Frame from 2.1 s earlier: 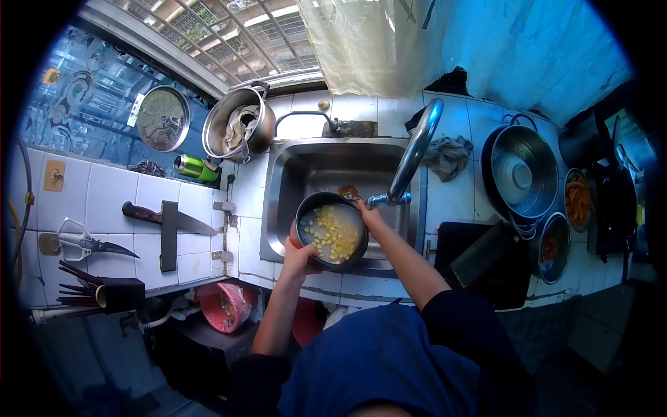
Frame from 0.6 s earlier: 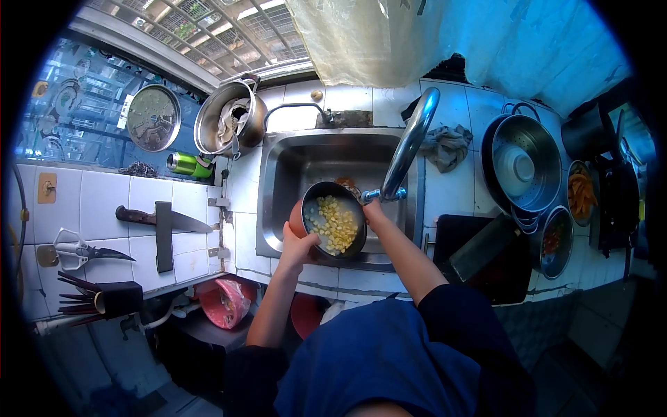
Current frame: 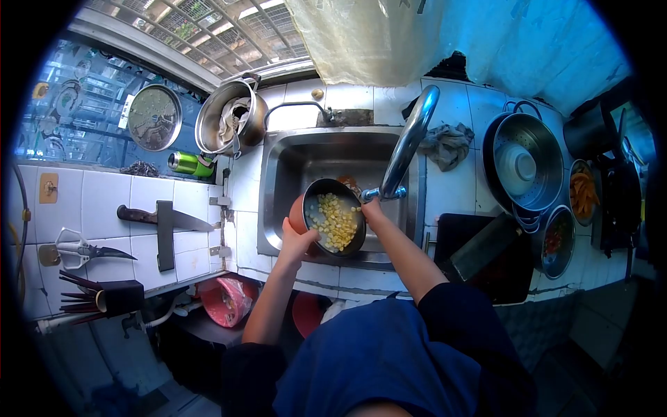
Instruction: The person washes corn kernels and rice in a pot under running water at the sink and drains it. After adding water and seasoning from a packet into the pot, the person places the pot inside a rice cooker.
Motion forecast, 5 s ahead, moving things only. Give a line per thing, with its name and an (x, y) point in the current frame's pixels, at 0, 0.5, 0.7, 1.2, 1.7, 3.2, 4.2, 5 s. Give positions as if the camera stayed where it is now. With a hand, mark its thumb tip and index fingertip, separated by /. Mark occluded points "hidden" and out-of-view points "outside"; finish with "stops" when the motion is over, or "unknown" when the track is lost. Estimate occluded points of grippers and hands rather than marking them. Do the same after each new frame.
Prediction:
dark inner pot with corn and rice: (331, 218) (331, 216) (331, 215) (329, 214) (329, 213) (324, 209) (320, 207) (320, 203)
left hand: (317, 235)/(295, 217) (317, 232)/(289, 214) (317, 230)/(288, 212) (315, 228)/(292, 213) (320, 226)/(286, 209) (322, 219)/(284, 203) (320, 218)/(286, 201) (321, 215)/(291, 199)
right hand: (357, 192)/(358, 196) (357, 189)/(357, 193) (357, 190)/(358, 194) (353, 193)/(354, 193) (351, 186)/(351, 193) (343, 189)/(344, 187) (341, 190)/(340, 188) (348, 181)/(338, 188)

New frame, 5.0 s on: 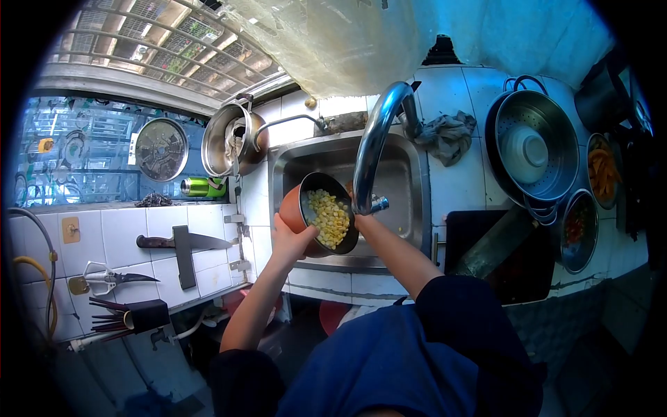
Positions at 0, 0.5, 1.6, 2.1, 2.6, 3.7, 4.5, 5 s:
dark inner pot with corn and rice: (323, 214) (322, 213) (321, 208) (287, 186) (274, 187) (273, 185) (285, 178) (263, 187)
left hand: (315, 230)/(288, 216) (315, 228)/(286, 213) (310, 243)/(320, 227) (287, 221)/(293, 205) (274, 216)/(274, 204) (272, 214)/(279, 200) (282, 206)/(291, 194) (260, 212)/(271, 187)
right hand: (354, 186)/(345, 193) (347, 189)/(338, 195) (325, 221)/(322, 216) (320, 131)/(331, 123) (327, 125)/(327, 116) (365, 223)/(369, 215) (370, 217)/(378, 215) (373, 224)/(380, 223)

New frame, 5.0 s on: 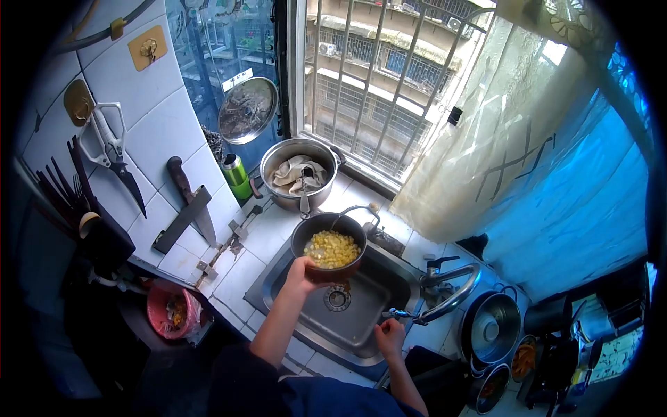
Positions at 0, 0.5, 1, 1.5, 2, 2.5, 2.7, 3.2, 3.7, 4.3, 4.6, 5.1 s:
dark inner pot with corn and rice: (328, 245) (336, 239) (338, 233) (337, 231) (331, 242) (335, 234) (334, 238) (338, 237) (334, 241) (323, 252) (322, 248) (337, 234)
left hand: (314, 262)/(329, 249) (321, 261)/(318, 247) (319, 255)/(317, 237) (322, 250)/(316, 241) (310, 258)/(320, 251) (313, 254)/(317, 241) (313, 260)/(325, 251) (318, 260)/(318, 247) (317, 261)/(319, 251) (309, 268)/(309, 261) (309, 268)/(302, 254) (320, 259)/(330, 250)

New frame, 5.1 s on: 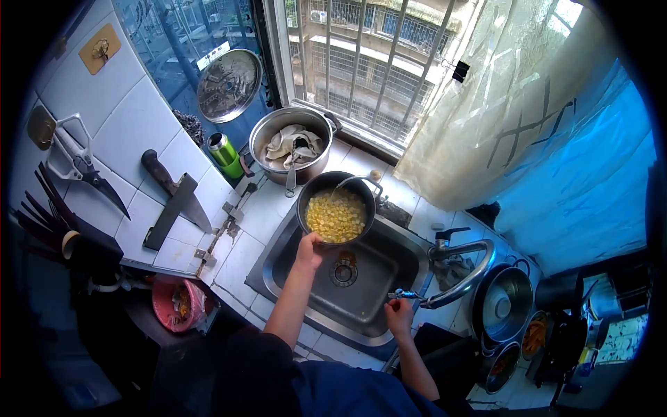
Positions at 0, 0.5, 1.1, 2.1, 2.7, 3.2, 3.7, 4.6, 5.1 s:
dark inner pot with corn and rice: (336, 208) (328, 212) (339, 217) (336, 213) (335, 215) (324, 234) (322, 230) (317, 226) (315, 228)
left hand: (319, 238)/(329, 226) (312, 239)/(313, 219) (315, 239)/(321, 230) (316, 239)/(323, 226) (315, 237)/(324, 227) (309, 248)/(314, 240) (306, 240)/(309, 234) (299, 238)/(307, 234) (296, 244)/(305, 238)
right hand: (387, 305)/(392, 305) (384, 304)/(388, 303) (383, 304)/(388, 303) (386, 301)/(390, 300) (386, 296)/(392, 294) (384, 302)/(390, 300) (387, 301)/(391, 301) (386, 209)/(394, 200) (382, 204)/(390, 199)

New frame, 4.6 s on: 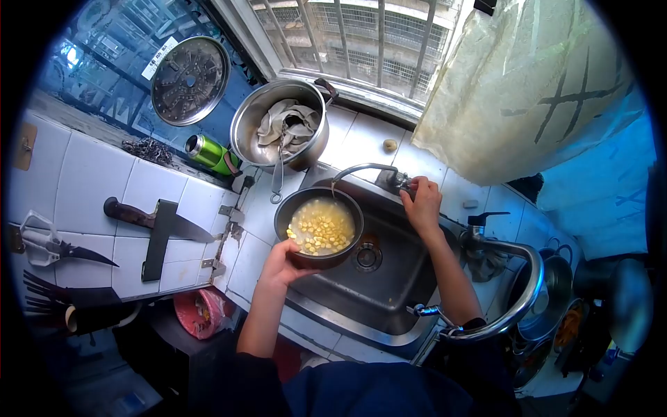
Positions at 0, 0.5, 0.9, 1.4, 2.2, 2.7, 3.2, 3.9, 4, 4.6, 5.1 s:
dark inner pot with corn and rice: (319, 227) (320, 228) (314, 250) (349, 353) outside outside outside outside outside (576, 398) (582, 387)
left hand: (296, 248)/(310, 235) (295, 253)/(309, 239) (288, 300)/(298, 275) (325, 405)/(339, 384) outside outside outside outside outside (576, 402)/(578, 399) (578, 392)/(579, 388)
right hand: (404, 193)/(414, 181) (399, 186)/(409, 180) (406, 203)/(419, 203) (411, 344)/(414, 340) outside outside outside outside outside unknown

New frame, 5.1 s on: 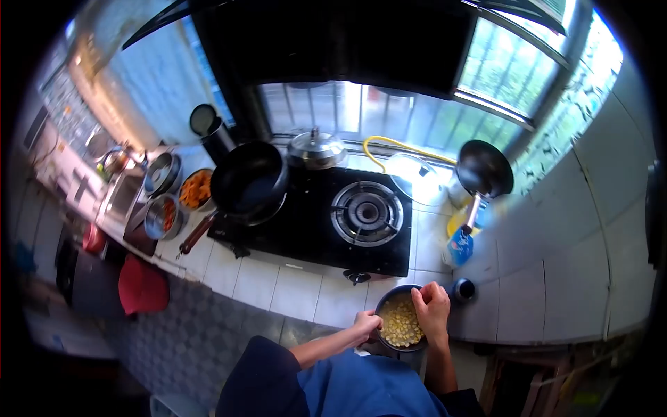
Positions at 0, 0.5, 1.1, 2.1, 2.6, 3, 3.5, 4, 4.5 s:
dark inner pot with corn and rice: (403, 318) (412, 310) stops
translucent gray rice paddle: hidden hidden hidden hidden hidden hidden (551, 413) (485, 183) (479, 172)
left hand: (380, 324)/(384, 317) (391, 313)/(383, 299) (345, 344)/(340, 347) (391, 413)/(386, 416) outside outside (406, 391)/(407, 393) (380, 317)/(385, 320) (346, 276)/(352, 279)
right hand: (414, 292)/(423, 298) (422, 287)/(431, 294) (436, 357)/(432, 374) outside unknown

